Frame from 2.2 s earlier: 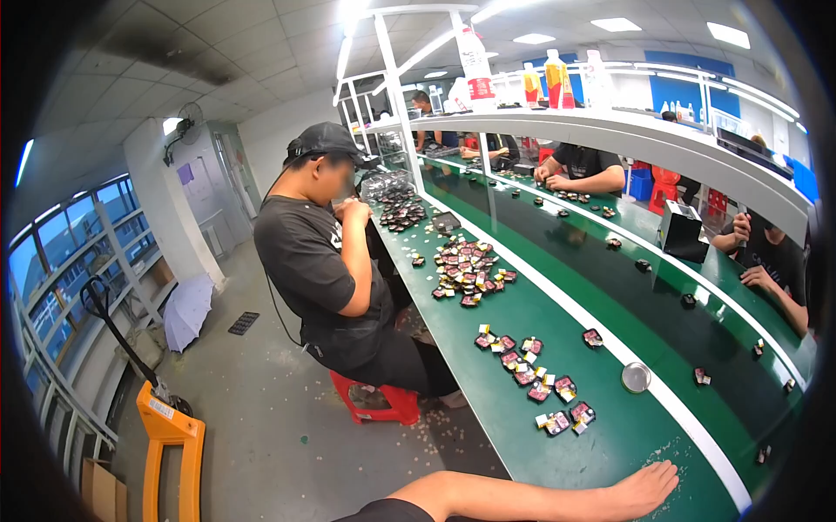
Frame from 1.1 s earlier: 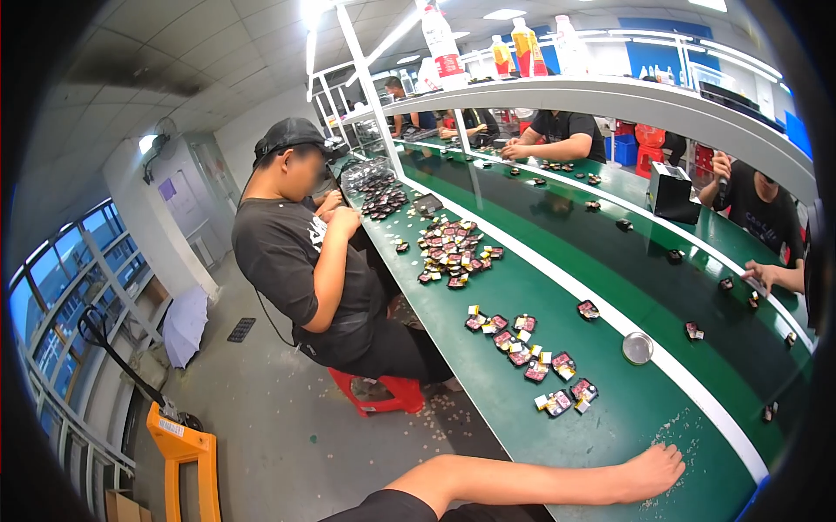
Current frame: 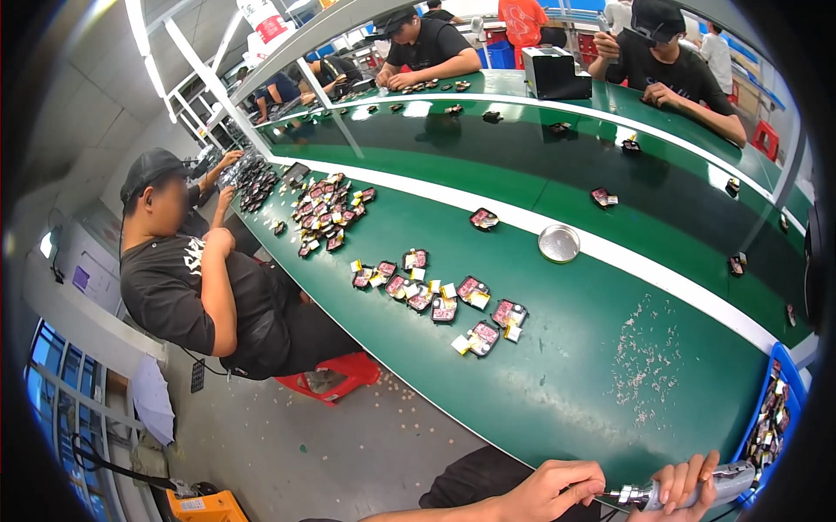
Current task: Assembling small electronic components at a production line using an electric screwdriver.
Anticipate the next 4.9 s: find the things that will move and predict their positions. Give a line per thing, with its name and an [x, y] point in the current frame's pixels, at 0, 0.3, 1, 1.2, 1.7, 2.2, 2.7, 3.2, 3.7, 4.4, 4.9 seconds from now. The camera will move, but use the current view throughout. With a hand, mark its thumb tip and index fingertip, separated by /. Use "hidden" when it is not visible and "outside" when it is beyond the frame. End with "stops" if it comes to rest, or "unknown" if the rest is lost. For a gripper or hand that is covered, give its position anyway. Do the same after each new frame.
grey electric screwdriver: [692, 488] [692, 487] [690, 484] [689, 484] [693, 485] [691, 479] [682, 471] hidden hidden hidden hidden
black case with red circuit board: [604, 197] [604, 197] [604, 197] [604, 197] [604, 197] [604, 197] [604, 197] [610, 302] [595, 413] [590, 435] [586, 450]
left hand: [597, 481]/[591, 494] [595, 482]/[588, 494] [593, 486]/[586, 499] [587, 487]/[579, 500] [596, 491]/[588, 497] [601, 476]/[613, 457] [544, 200]/[537, 175] [542, 193]/[548, 169] [553, 421]/[584, 389] [555, 433]/[582, 403] [569, 454]/[584, 431]
right hand: [712, 479]/[707, 476] [716, 474]/[709, 476] [711, 473]/[706, 471] [708, 475]/[702, 473] [710, 476]/[704, 474] [707, 467]/[702, 467] [688, 459]/[682, 459] [687, 458]/[683, 454] [689, 459]/[685, 457] [665, 484]/[660, 475] [626, 492]/[623, 494]

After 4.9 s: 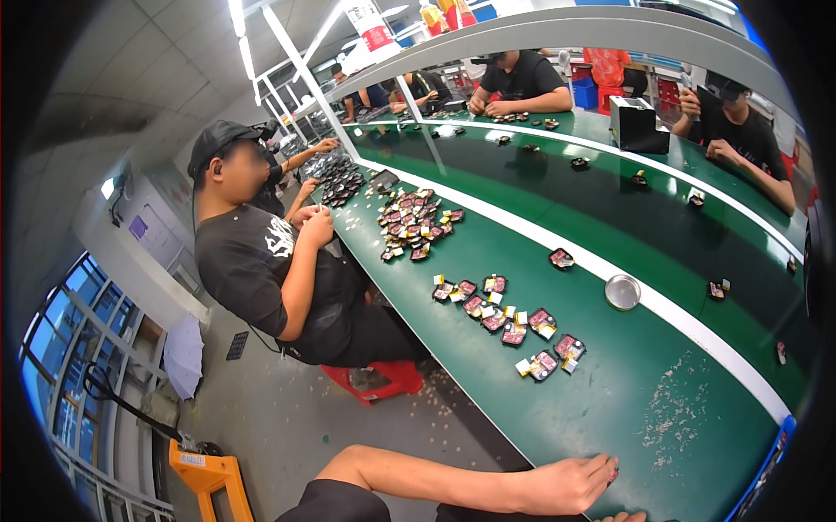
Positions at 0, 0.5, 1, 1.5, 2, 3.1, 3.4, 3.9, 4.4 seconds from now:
grey electric screwdriver: hidden hidden hidden hidden hidden [695, 495] [684, 487] [673, 484] [687, 493]
black case with red circuit board: [611, 472] hidden hidden hidden [601, 497] [604, 491] [602, 488] [602, 490] [599, 497]
left hand: [588, 485]/[607, 466] outside/[595, 500] [592, 520]/[593, 505] [590, 521]/[589, 508] [585, 521]/[590, 506] [569, 506]/[591, 493] [570, 505]/[588, 492] [574, 505]/[591, 491] [568, 513]/[592, 492]
right hand: outside outside outside/[609, 521] outside outside [703, 495]/[692, 494] [695, 485]/[684, 487] [668, 482]/[664, 490] [657, 501]/[653, 500]

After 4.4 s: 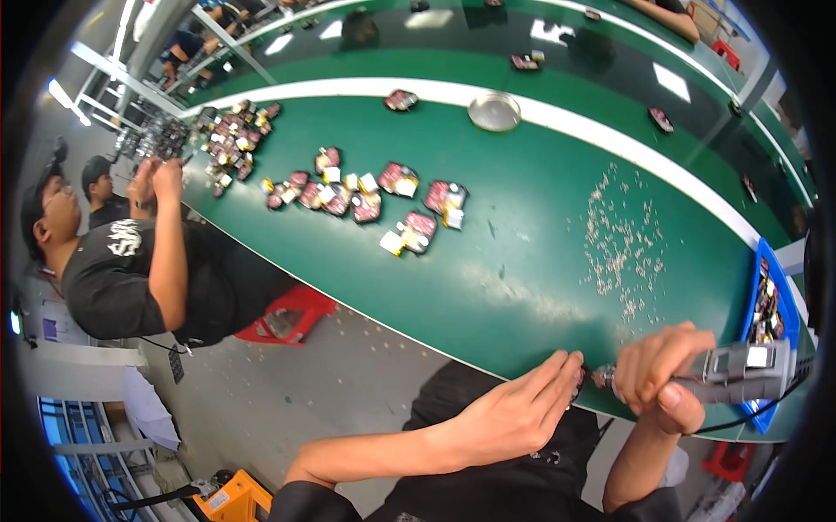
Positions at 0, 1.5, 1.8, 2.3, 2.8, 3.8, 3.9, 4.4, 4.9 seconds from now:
grey electric screwdriver: [705, 372] [691, 389] [691, 389] [692, 390] [693, 392] [710, 388] stops
black case with red circuit board: [576, 382] [367, 150] stops
left hand: [545, 406]/[564, 373] [494, 357]/[513, 339] [516, 214]/[530, 198] [490, 113]/[488, 94] [549, 227]/[565, 218] [593, 389]/[589, 390] [596, 389]/[592, 390] [591, 390]/[588, 389] [596, 399]/[590, 396]
right hand: [668, 392]/[658, 385] [702, 380]/[694, 381] [695, 381]/[687, 382] [692, 382]/[686, 381] [695, 386]/[688, 385] [731, 372]/[726, 376] unknown

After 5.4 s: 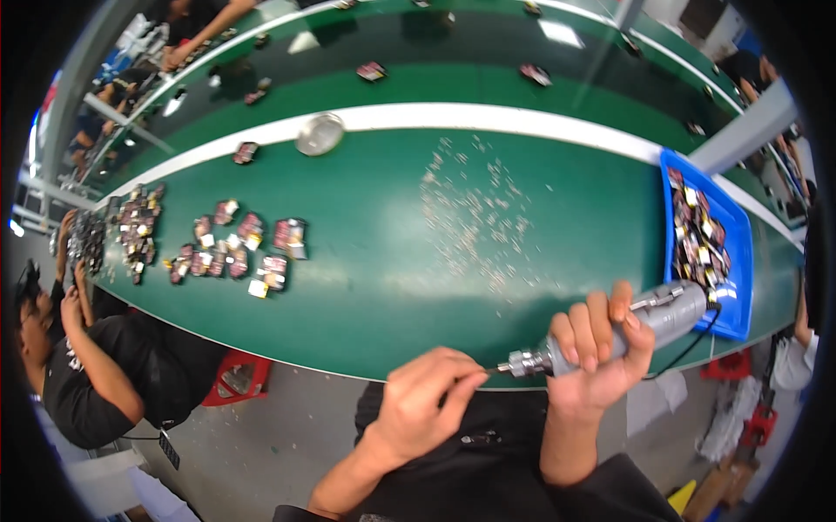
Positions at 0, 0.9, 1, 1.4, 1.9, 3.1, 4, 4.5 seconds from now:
grey electric screwdriver: [617, 333] [624, 302] hidden hidden hidden [566, 373] [511, 313] [510, 329]
black case with red circuit board: [257, 91] [257, 91] [257, 95] [236, 94] [401, 280] [446, 361] [454, 361] [451, 351]
left hand: [475, 372]/[473, 372] [252, 120]/[229, 115] [268, 109]/[246, 103] [241, 107]/[241, 96] [389, 307]/[401, 259] [423, 380]/[429, 354] [429, 375]/[431, 358] [425, 390]/[429, 353]
right hand: [633, 309]/[623, 311] [584, 317]/[578, 315] [590, 316]/[582, 315] [587, 306]/[584, 306] [590, 307]/[585, 304] [564, 385]/[553, 388] [517, 308]/[528, 318] [466, 364]/[480, 353]

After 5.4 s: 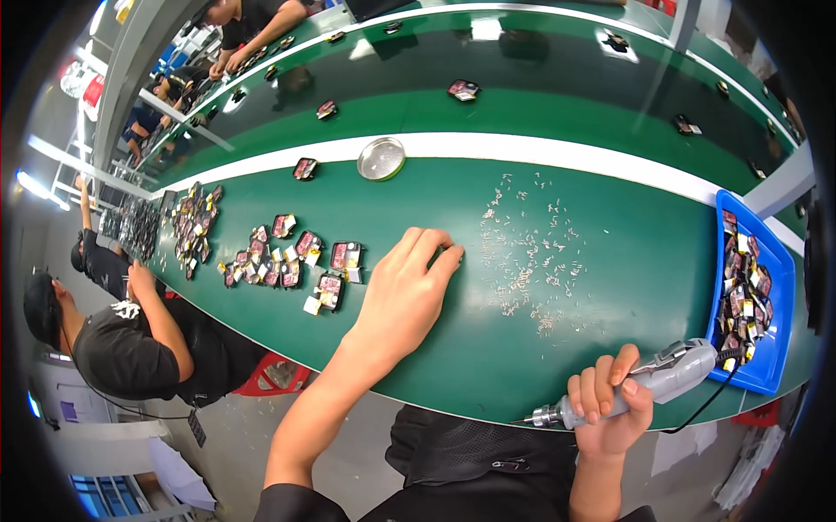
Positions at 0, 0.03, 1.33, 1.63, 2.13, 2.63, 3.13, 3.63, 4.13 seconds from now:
grey electric screwdriver: [634, 388] [634, 387] [594, 418] [595, 420] [604, 386] [596, 390] [596, 388] [594, 388] [603, 394]
black case with red circuit board: [304, 168] [304, 168] [304, 168] [304, 168] [304, 168] [315, 172] [324, 165] [305, 177] [396, 247]
left hand: [445, 270]/[456, 251] [446, 269]/[460, 250] [454, 421]/[469, 424] [473, 425]/[472, 426] [439, 382]/[443, 355] [315, 174]/[299, 159] [326, 173]/[320, 160] [305, 183]/[295, 163] [391, 268]/[396, 215]
right hand: [632, 380]/[622, 377] [631, 380]/[622, 378] [641, 414]/[644, 401] [636, 415]/[639, 402] [635, 369]/[629, 369] [599, 375]/[593, 376] [589, 377]/[585, 377] [587, 375]/[583, 375] [591, 385]/[586, 381]

